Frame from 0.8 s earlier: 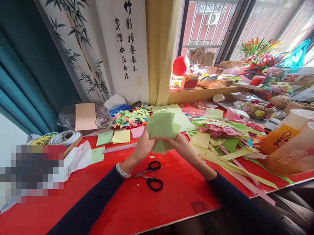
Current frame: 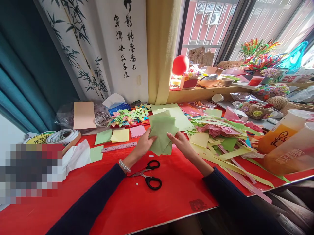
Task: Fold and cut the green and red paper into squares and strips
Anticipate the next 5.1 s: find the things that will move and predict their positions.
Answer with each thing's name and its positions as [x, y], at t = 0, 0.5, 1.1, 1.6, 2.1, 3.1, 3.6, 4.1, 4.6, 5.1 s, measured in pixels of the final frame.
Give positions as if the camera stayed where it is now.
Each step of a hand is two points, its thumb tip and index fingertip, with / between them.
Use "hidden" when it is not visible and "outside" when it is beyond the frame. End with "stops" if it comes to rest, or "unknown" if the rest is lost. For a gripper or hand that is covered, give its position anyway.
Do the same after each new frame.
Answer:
stack of light green paper sheets: [162, 133] [163, 132] [160, 137] [161, 140] [162, 135] [160, 136] stops
left hand: [157, 135]/[158, 126] [155, 133]/[156, 125] [153, 137]/[150, 126] [153, 138]/[151, 126] [154, 139]/[155, 131] [149, 133]/[151, 131] [149, 135]/[146, 138] [152, 136]/[150, 138] [147, 131]/[148, 133] [131, 161]/[125, 159]
right hand: [170, 132]/[169, 125] [173, 133]/[169, 134] [170, 139]/[170, 129] [171, 137]/[171, 130] [172, 135]/[173, 127] [170, 137]/[166, 133] stops

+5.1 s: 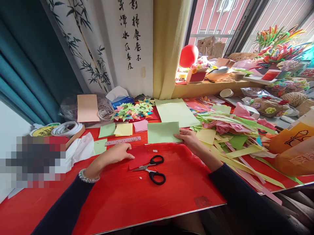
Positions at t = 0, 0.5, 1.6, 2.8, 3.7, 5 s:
stack of light green paper sheets: [163, 133] [161, 141] [160, 141] [160, 134] [163, 133] [163, 133]
red paper square: [138, 157] [146, 151] [149, 146] [147, 139] [150, 141] [149, 141]
left hand: [135, 156]/[128, 153] [144, 145]/[146, 139] [142, 140]/[134, 146] [143, 140]/[139, 146] [147, 141]/[142, 150] [147, 143]/[143, 150]
right hand: [174, 135]/[171, 130] [167, 145]/[161, 141] [167, 145]/[163, 143] [172, 134]/[167, 135] [158, 144]/[156, 147] [159, 145]/[157, 148]

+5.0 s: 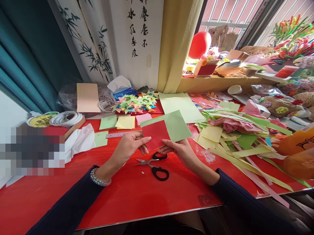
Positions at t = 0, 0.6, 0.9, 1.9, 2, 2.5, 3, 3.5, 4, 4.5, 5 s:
stack of light green paper sheets: [170, 127] [170, 127] [169, 126] [145, 111] [144, 110] [155, 117] [155, 117] [155, 117] [157, 120] [158, 122] [159, 124]
red paper square: [156, 135] [156, 135] [155, 135] [131, 121] [130, 120] [140, 126] [140, 127] [140, 126] [142, 130] [144, 131] [146, 133]
black-handled scissors: [155, 165] [155, 165] [155, 165] [162, 157] [164, 152] [163, 145] stops
left hand: [152, 137]/[147, 144] [152, 137]/[148, 143] [156, 142]/[156, 143] [135, 126]/[136, 125] [135, 125]/[135, 125] [143, 132]/[141, 135] [143, 132]/[142, 135] [144, 132]/[144, 135] [146, 134]/[146, 136] [147, 136]/[147, 138] [148, 137]/[149, 140]
right hand: [164, 140]/[162, 143] [164, 140]/[162, 143] [163, 141]/[160, 144] [165, 165]/[156, 152] [161, 161]/[156, 149] [163, 151]/[154, 142] [163, 151]/[154, 143] [160, 152]/[157, 148] stops

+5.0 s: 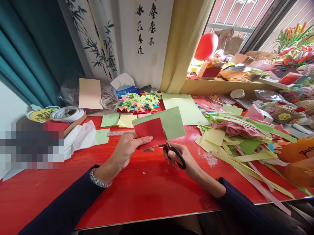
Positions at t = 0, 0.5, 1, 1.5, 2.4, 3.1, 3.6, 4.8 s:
stack of light green paper sheets: [165, 125] [165, 126] [166, 127] [167, 128] [168, 129] [168, 130] [168, 131] [168, 133]
red paper square: [150, 133] [151, 134] [153, 135] [154, 136] [154, 137] [155, 139] [155, 139] [157, 141]
left hand: [153, 137]/[153, 140] [155, 139]/[155, 142] [156, 140]/[157, 142] [157, 140]/[157, 145] [157, 142]/[154, 149] [159, 143]/[157, 149] [159, 144]/[159, 149] [161, 147]/[162, 150]
right hand: [166, 152]/[161, 149] [165, 151]/[165, 154] [165, 150]/[169, 157] [165, 149]/[170, 158] [164, 147]/[169, 158] [164, 144]/[169, 157] [164, 144]/[169, 156] [164, 144]/[172, 153]

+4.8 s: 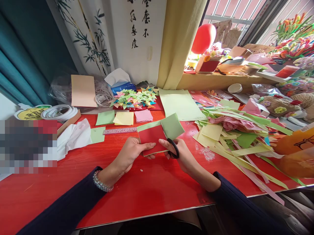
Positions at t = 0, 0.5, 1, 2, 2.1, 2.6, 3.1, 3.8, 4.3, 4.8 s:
stack of light green paper sheets: [164, 129] [164, 130] [158, 129] [147, 151] [147, 149] [152, 131] [151, 130] [141, 118] [142, 120] [142, 120]
red paper square: [153, 138] [154, 139] [155, 141] [145, 155] [145, 154] [148, 132] [147, 131] [135, 120] [137, 122] [137, 122]
black-handled scissors: [169, 141] [170, 141] [171, 141] [164, 138] [166, 136] [176, 130] [176, 130] [164, 142] stops
left hand: [157, 144]/[158, 146] [157, 145]/[157, 148] [158, 146]/[159, 148] [144, 158]/[143, 161] [144, 154]/[142, 156] [154, 140]/[155, 141] [152, 138]/[154, 140] [141, 129]/[144, 131] [144, 130]/[145, 132] [143, 129]/[145, 133]
right hand: [160, 141]/[168, 149] [162, 140]/[170, 147] [161, 141]/[172, 149] [156, 150]/[162, 140] [155, 146]/[162, 138] [161, 133]/[171, 130] [161, 134]/[170, 130] [155, 147]/[153, 146] [155, 146]/[154, 147] [154, 145]/[162, 151]

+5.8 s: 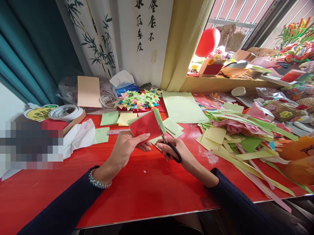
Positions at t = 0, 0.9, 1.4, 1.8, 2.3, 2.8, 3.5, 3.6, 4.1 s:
stack of light green paper sheets: [150, 124] [152, 127] [152, 128] [153, 129] [153, 130] [154, 131] [155, 133] stops
red paper square: [146, 127] [148, 129] [148, 130] [150, 132] [151, 133] [152, 134] [153, 135] stops
left hand: [151, 134]/[151, 143] [153, 136]/[150, 147] [153, 138]/[149, 150] [154, 138]/[149, 150] [155, 139]/[150, 151] [156, 141]/[151, 152] [157, 142]/[152, 154] stops
right hand: [158, 144]/[160, 151] [159, 143]/[164, 153] [159, 143]/[160, 131] [160, 143]/[165, 124] [158, 143]/[162, 128] [159, 142]/[162, 128] [160, 141]/[163, 126] [160, 140]/[164, 126] [160, 140]/[169, 150]

